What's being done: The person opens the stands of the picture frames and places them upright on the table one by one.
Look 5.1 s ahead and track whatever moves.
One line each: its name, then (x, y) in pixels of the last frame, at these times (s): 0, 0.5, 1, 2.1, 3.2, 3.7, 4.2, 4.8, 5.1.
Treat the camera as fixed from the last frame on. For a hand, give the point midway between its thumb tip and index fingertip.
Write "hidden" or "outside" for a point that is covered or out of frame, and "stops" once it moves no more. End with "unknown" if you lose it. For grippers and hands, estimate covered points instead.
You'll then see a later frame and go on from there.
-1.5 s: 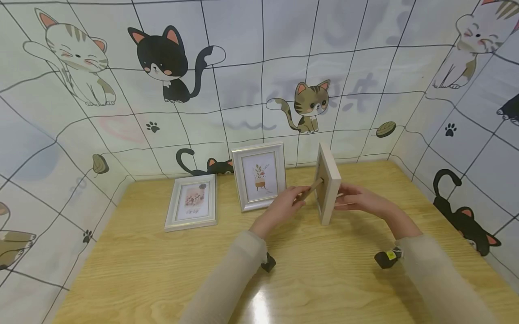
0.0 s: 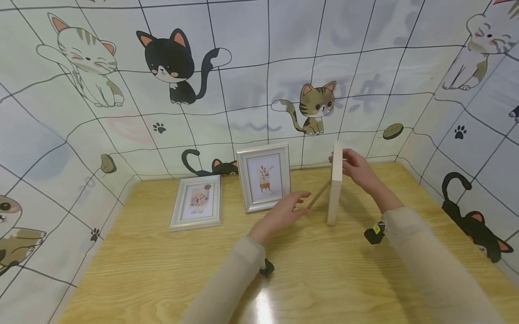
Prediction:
light wooden picture frame with plant print: (335, 183) (354, 173) (379, 167) (381, 173) stops
left hand: (313, 201) (300, 201) (273, 198) (248, 198) (235, 204) (227, 201) (217, 201) (206, 201) (197, 200)
right hand: (338, 157) (371, 147) (407, 149) (412, 155) (411, 158) (414, 155) (419, 155) (411, 163) (406, 169)

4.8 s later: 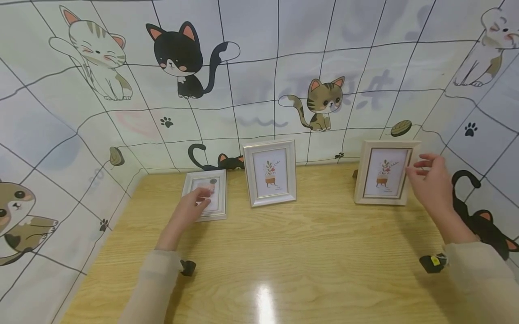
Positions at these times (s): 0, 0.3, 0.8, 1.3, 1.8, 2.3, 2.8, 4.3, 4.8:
left hand: (212, 196) (203, 195) (188, 194) (183, 199) (185, 204) (186, 206) (184, 206) (178, 199) (178, 194)
right hand: (419, 160) (415, 166) (410, 174) (399, 181) (392, 185) (387, 191) (386, 193) (380, 196) (375, 195)

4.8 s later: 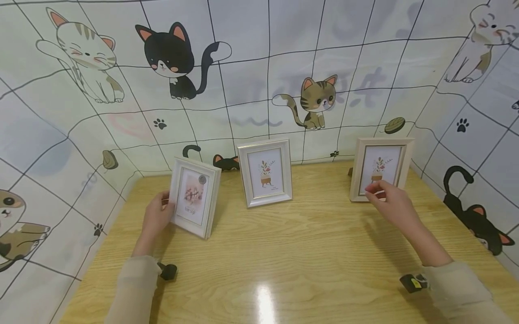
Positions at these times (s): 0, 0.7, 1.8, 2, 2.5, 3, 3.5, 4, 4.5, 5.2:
white picture frame with pink flower print: (193, 197) (194, 203) (194, 206) (194, 207) (195, 207) (194, 206) (194, 206) (194, 206) (200, 201) (194, 181)
left hand: (173, 196) (189, 195) (195, 197) (195, 198) (194, 198) (195, 198) (195, 198) (196, 198) (193, 193) (178, 191)
right hand: (370, 192) (339, 190) (229, 203) (216, 203) (201, 204) (200, 203) (203, 203) (211, 202) (234, 204) (257, 198)

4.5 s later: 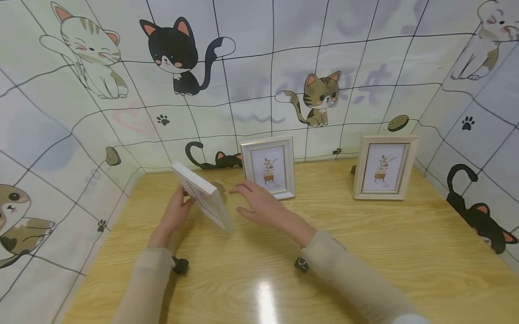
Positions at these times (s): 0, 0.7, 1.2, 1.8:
white picture frame with pink flower print: (203, 198) (197, 178) stops
left hand: (196, 190) (181, 188) (180, 188) (180, 192)
right hand: (237, 200) (260, 195) (264, 194) (267, 193)

